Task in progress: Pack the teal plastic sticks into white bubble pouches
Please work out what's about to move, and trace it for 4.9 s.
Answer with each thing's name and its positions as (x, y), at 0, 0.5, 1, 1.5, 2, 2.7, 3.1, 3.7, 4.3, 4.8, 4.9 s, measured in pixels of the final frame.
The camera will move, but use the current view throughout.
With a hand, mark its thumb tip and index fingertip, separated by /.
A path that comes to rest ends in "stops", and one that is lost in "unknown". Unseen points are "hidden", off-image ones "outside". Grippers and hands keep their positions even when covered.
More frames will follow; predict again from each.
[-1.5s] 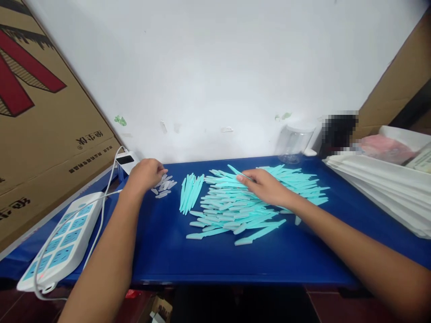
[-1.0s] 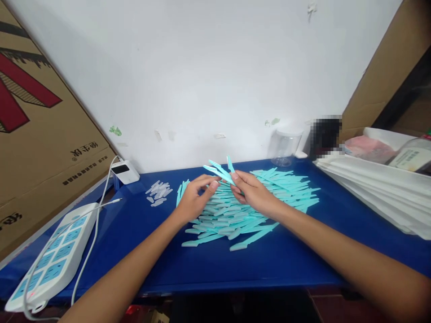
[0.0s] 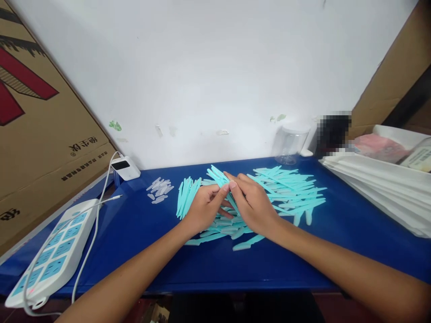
bunch of teal plastic sticks: (222, 181) (217, 179) (178, 190) (179, 199) (179, 199) hidden hidden hidden hidden hidden hidden
left hand: (233, 186)/(233, 199) (229, 184)/(229, 197) (193, 184)/(180, 196) (188, 191)/(172, 206) (185, 185)/(175, 194) (187, 173)/(179, 179) (193, 174)/(186, 179) (211, 177)/(207, 193) (211, 177)/(202, 190) (212, 179)/(196, 193) (211, 178)/(195, 192)
right hand: (231, 182)/(221, 175) (226, 186)/(216, 186) (234, 181)/(227, 176) (236, 183)/(229, 181) (241, 178)/(234, 178) (232, 184)/(236, 181) (246, 180)/(250, 185) (232, 192)/(242, 195) (226, 188)/(235, 196) (225, 187)/(238, 197) (225, 187)/(239, 197)

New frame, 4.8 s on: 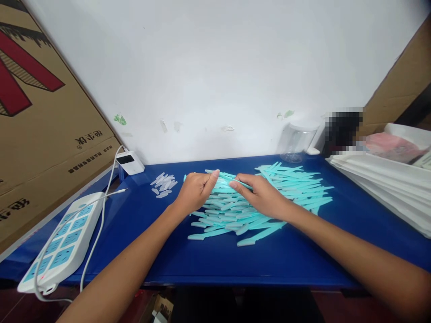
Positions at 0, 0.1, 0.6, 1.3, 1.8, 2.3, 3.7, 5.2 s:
bunch of teal plastic sticks: (227, 180) (227, 180) (246, 161) (243, 167) (228, 171) (228, 173) (231, 177) (231, 184)
left hand: (218, 174)/(202, 188) (217, 173)/(201, 187) (176, 149)/(173, 171) (169, 170)/(159, 178) (235, 181)/(233, 186) (234, 181)/(229, 187) (241, 183)/(240, 190) (237, 181)/(228, 191)
right hand: (231, 183)/(244, 193) (231, 182)/(245, 193) (250, 162)/(262, 173) (246, 165)/(258, 176) (237, 171)/(245, 186) (235, 176)/(238, 194) (234, 178)/(242, 184) (232, 179)/(236, 181)

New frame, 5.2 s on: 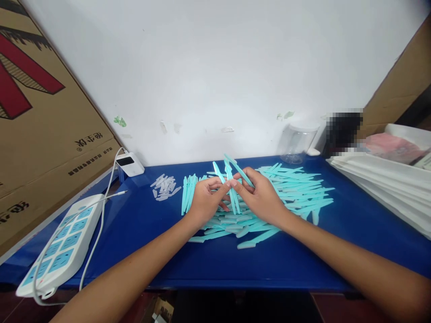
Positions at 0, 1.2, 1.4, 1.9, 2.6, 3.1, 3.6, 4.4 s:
bunch of teal plastic sticks: (230, 186) (231, 191) (230, 191) (189, 185) (183, 196) (183, 196) hidden hidden
single teal plastic stick: (240, 170) (238, 175) (238, 176) (242, 169) (240, 173) (233, 171) (224, 183) (229, 192)
left hand: (236, 183)/(228, 193) (234, 183)/(238, 190) (235, 183)/(237, 188) (198, 179)/(188, 190) (185, 185)/(176, 194) (186, 174)/(181, 180) (213, 179)/(209, 187) (220, 186)/(221, 183)
right hand: (232, 181)/(236, 183) (228, 184)/(234, 188) (227, 184)/(233, 188) (237, 171)/(240, 178) (235, 175)/(240, 180) (238, 173)/(238, 183) (232, 187)/(235, 196) (228, 191)/(229, 196)

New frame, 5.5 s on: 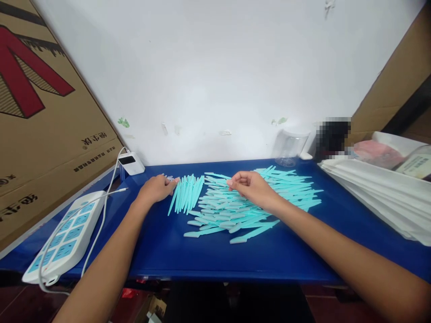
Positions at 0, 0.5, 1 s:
left hand: (180, 182)/(169, 196) (175, 177)/(174, 175) (170, 176)/(169, 170)

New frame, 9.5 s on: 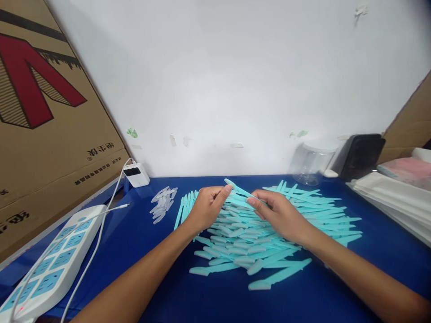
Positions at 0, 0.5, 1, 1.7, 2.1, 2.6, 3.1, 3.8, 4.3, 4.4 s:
bunch of teal plastic sticks: (241, 196) (261, 183) (257, 186) (240, 205) (251, 194) (250, 186) (237, 200) (189, 205) hidden hidden
left hand: (231, 186)/(214, 200) (199, 168)/(191, 187) (175, 184)/(163, 195) (231, 196)/(229, 200) (183, 182)/(179, 187) (234, 200)/(232, 206) (244, 205)/(248, 213) (195, 194)/(185, 204) (208, 192)/(198, 200) (217, 197)/(208, 201)
right hand: (246, 199)/(261, 213) (261, 186)/(273, 201) (262, 186)/(273, 202) (248, 210)/(262, 222) (254, 196)/(270, 209) (257, 188)/(263, 208) (242, 209)/(250, 233) (255, 203)/(260, 205) (250, 206)/(249, 200) (249, 210)/(244, 201)

